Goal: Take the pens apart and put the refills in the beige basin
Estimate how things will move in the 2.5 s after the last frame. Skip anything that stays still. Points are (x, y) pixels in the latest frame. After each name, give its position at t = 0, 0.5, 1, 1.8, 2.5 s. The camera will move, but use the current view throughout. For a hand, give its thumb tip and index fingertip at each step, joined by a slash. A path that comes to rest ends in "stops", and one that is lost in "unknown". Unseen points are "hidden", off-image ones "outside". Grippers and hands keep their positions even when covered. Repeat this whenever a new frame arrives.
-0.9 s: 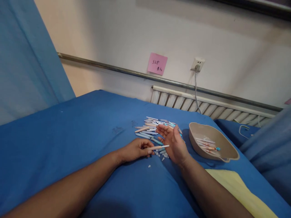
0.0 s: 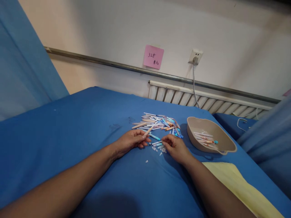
right hand: (164, 143)/(162, 142) (169, 139)/(167, 139) (166, 141)/(164, 141) (168, 138)/(167, 136) (162, 145)/(158, 143)

